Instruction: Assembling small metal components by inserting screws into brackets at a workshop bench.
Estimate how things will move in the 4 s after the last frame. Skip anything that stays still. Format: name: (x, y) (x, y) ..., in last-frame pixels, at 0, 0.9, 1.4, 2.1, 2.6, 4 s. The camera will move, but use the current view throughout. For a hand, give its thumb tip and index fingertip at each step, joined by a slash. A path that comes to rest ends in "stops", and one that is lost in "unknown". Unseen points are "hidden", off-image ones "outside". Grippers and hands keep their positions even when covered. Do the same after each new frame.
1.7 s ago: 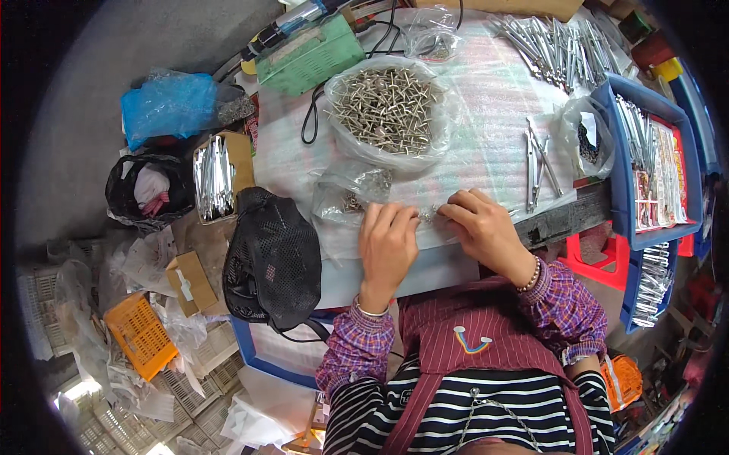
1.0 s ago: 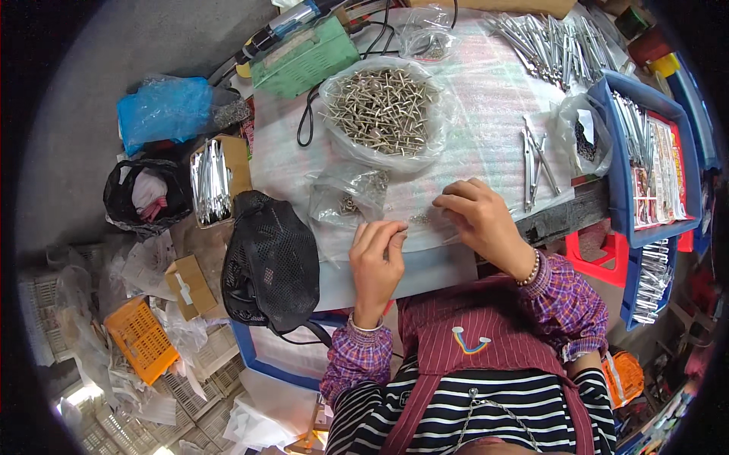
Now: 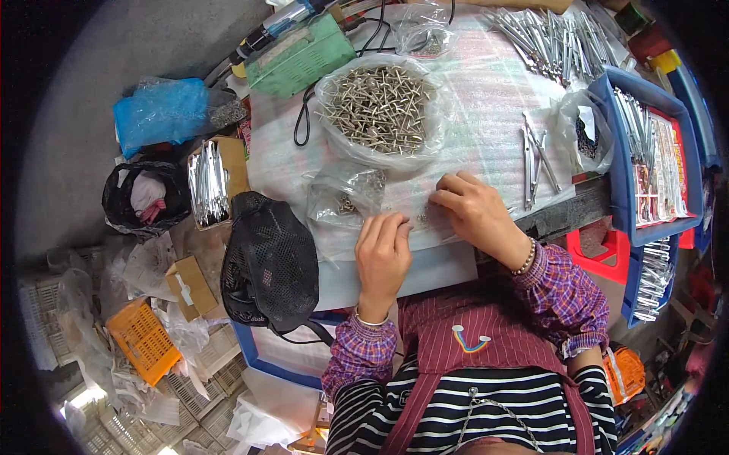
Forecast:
tiny metal spring: hidden (428, 213) (435, 222) (438, 227) (430, 226) (408, 218)
left hand: (404, 226)/(402, 220) (406, 226)/(409, 219) (426, 229)/(427, 220) (427, 229)/(431, 221) (420, 228)/(424, 221) (404, 220)/(406, 213)
right hand: (454, 209)/(438, 199) (441, 215)/(438, 207) (440, 226)/(435, 222) (443, 226)/(436, 209) (438, 226)/(434, 212) (454, 213)/(449, 199)

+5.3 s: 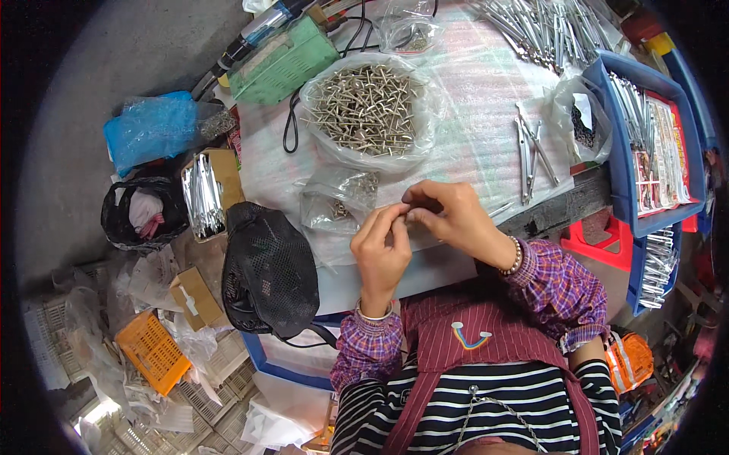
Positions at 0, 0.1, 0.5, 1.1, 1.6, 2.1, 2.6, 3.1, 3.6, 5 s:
tiny metal spring: hidden hidden hidden (418, 223) (425, 237) (422, 240) (418, 241) (427, 232) (425, 236) (419, 236)
left hand: (395, 218)/(401, 208) (396, 217)/(403, 207) (400, 231)/(401, 219) (408, 227)/(408, 221) (420, 240)/(414, 234) (425, 236)/(413, 239) (420, 239)/(415, 240) (424, 234)/(414, 231) (424, 233)/(415, 234) (420, 231)/(411, 237)
right hand: (417, 214)/(413, 199) (415, 209)/(412, 196) (432, 206)/(420, 193) (424, 226)/(419, 216) (430, 233)/(425, 222) (429, 235)/(427, 223) (434, 243)/(431, 237) (434, 229)/(434, 216) (431, 232)/(432, 218) (425, 233)/(423, 223)

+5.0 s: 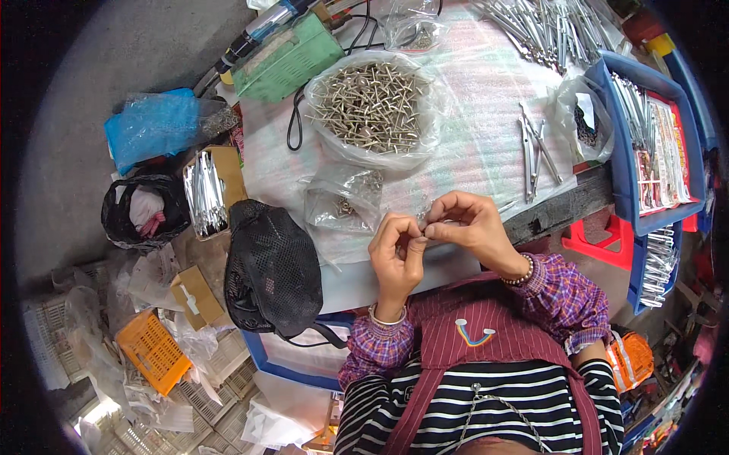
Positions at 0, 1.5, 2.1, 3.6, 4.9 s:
left hand: (425, 228)/(416, 234) (420, 221)/(424, 210) (418, 219)/(419, 211) (418, 225)/(418, 218) (430, 226)/(426, 220)
right hand: (430, 231)/(428, 220) (467, 209)/(458, 199) (452, 219)/(445, 210) (433, 220)/(427, 216) (445, 220)/(446, 209)

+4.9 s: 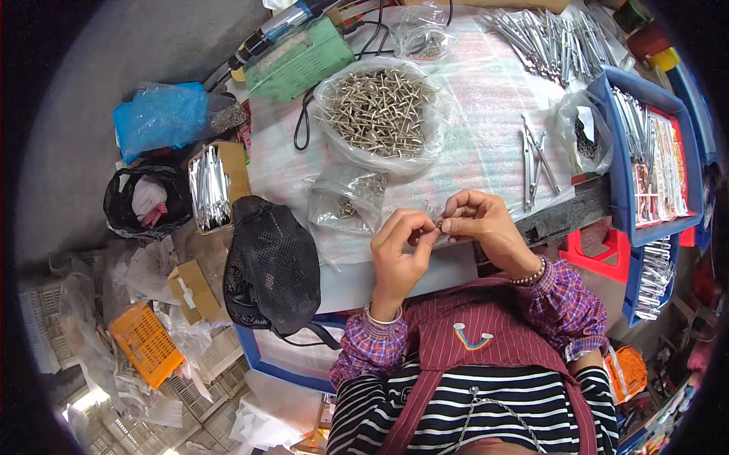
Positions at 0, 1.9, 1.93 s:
left hand: (431, 230)/(428, 225) (422, 221)/(425, 208) (421, 221)/(424, 209)

